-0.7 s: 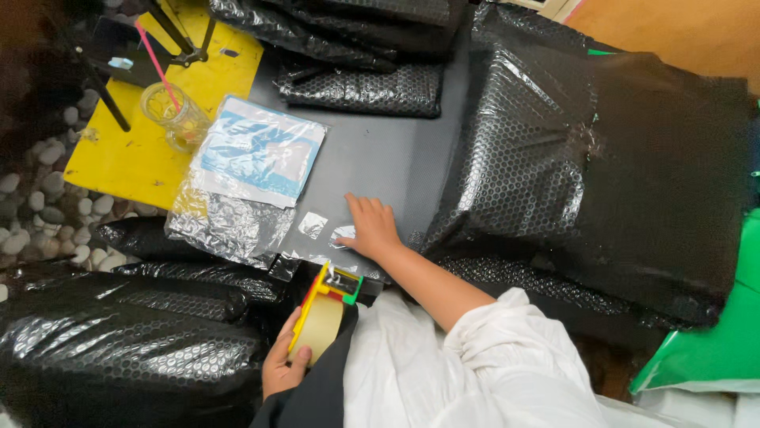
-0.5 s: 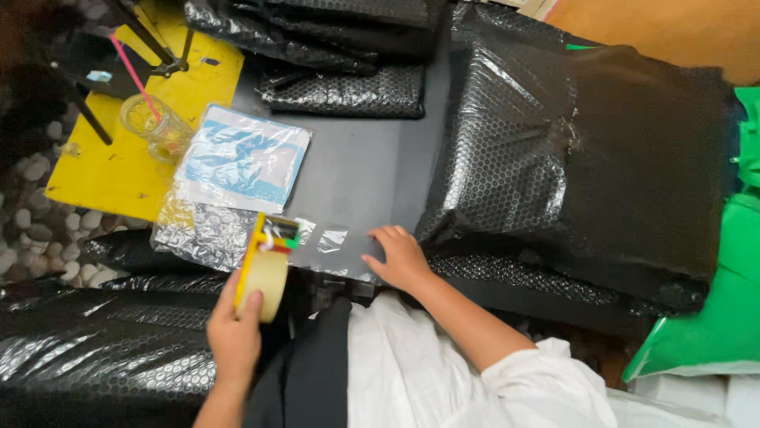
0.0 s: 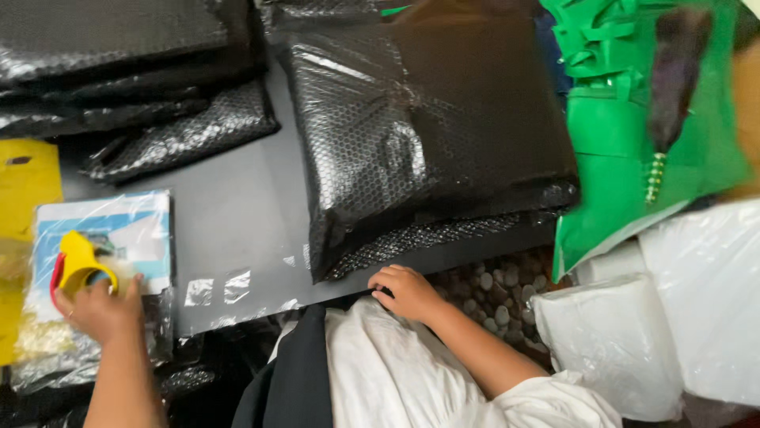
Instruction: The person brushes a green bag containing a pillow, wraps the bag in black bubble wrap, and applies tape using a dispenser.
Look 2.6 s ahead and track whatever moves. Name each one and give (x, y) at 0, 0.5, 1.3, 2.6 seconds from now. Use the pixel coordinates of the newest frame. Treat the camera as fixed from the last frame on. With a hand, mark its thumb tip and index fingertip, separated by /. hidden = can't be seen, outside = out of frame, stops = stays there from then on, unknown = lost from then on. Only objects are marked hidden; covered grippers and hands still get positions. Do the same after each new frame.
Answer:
yellow tape dispenser: (85, 273) (103, 280) (103, 280) hidden
black bubble wrap around green bag: (425, 137) (425, 137) (435, 125) (436, 123)
left hand: (142, 273)/(107, 279) (394, 252)/(398, 232) (423, 218)/(420, 211) (426, 230)/(436, 206)
right hand: (375, 292)/(371, 287) (439, 225)/(436, 209) (454, 242)/(458, 224) (479, 196)/(478, 196)

